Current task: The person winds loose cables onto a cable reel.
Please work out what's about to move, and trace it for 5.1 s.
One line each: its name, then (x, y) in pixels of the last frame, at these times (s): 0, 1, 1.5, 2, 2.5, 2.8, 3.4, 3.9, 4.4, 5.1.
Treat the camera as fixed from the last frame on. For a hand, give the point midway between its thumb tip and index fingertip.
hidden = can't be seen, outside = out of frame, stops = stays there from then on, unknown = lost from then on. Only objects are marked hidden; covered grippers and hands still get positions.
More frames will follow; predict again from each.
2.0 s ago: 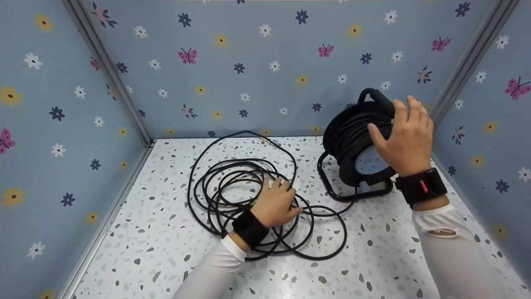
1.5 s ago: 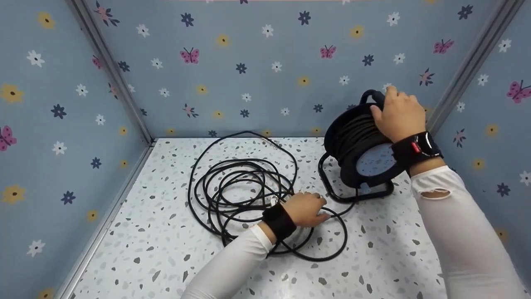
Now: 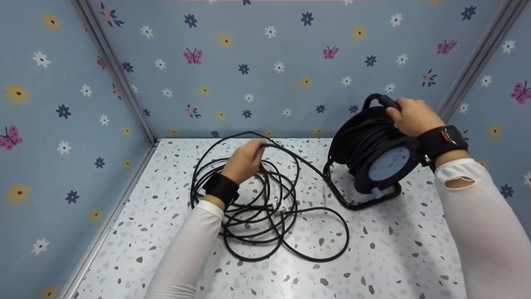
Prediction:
left hand: (260, 143) (221, 156) (240, 193) (245, 199) (242, 199) (244, 201) (245, 203) (260, 197) (283, 189) (312, 174)
right hand: (383, 108) (385, 108) (403, 125) (377, 188) (369, 190) (366, 190) (353, 185) (366, 164) (392, 145) (414, 143)

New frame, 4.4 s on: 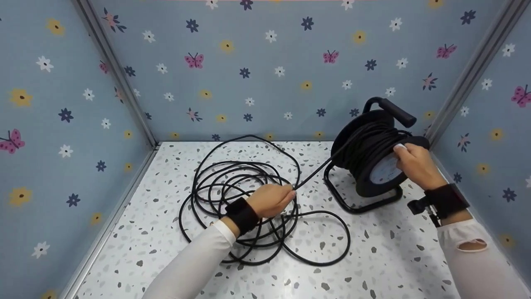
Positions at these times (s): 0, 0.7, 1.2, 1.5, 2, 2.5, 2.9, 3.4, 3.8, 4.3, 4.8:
left hand: (284, 193) (313, 178) (309, 177) (279, 186) (266, 178) (251, 164) (249, 161) (249, 123) (255, 135) (275, 180) (295, 183)
right hand: (393, 149) (415, 147) (418, 151) (418, 153) (417, 156) (415, 158) (414, 154) (413, 161) (409, 168) (401, 176) (385, 186)

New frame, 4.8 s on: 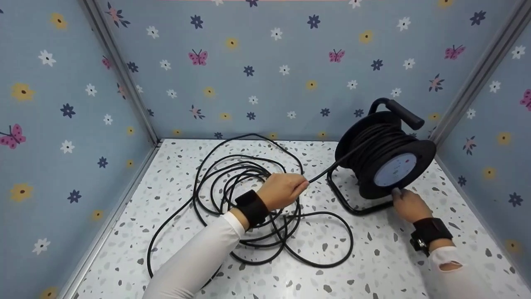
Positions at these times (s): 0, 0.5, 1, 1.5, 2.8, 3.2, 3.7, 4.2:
left hand: (298, 184) (321, 180) (331, 173) (320, 171) (206, 127) (202, 167) (200, 187) (216, 195)
right hand: (389, 188) (370, 195) (361, 194) (360, 191) (361, 191) (360, 191) (360, 190) (363, 179)

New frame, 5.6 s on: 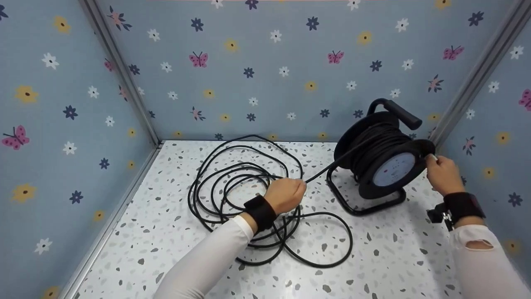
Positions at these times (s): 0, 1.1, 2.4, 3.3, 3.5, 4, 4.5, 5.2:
left hand: (294, 184) (334, 177) (196, 127) (213, 191) (222, 193) (242, 194) (267, 184) (303, 175)
right hand: (423, 158) (399, 183) (393, 185) (374, 188) (368, 190) (361, 192) (369, 172) (406, 147)

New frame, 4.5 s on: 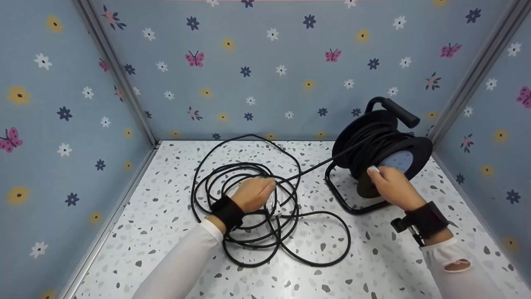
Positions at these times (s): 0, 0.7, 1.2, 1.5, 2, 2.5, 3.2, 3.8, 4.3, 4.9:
left hand: (264, 184) (301, 175) (321, 169) (315, 171) (255, 186) (205, 129) (208, 164) (236, 185) (259, 190) (282, 187)
right hand: (367, 171) (404, 146) (419, 145) (422, 147) (426, 148) (424, 149) (421, 161) (405, 176) (389, 189) (369, 194)

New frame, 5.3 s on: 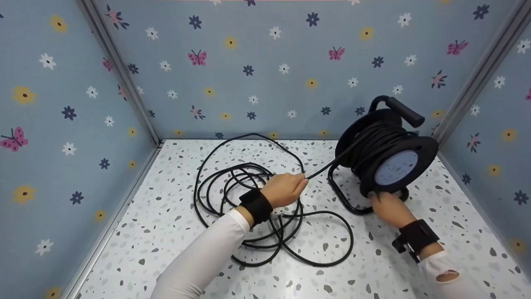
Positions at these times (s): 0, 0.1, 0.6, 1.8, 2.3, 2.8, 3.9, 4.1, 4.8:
left hand: (297, 182) (300, 180) (326, 174) (256, 153) (229, 141) (221, 121) (211, 178) (220, 180) (252, 189)
right hand: (364, 192) (362, 191) (363, 184) (365, 181) (364, 182) (364, 182) (368, 176) (372, 169) (401, 147)

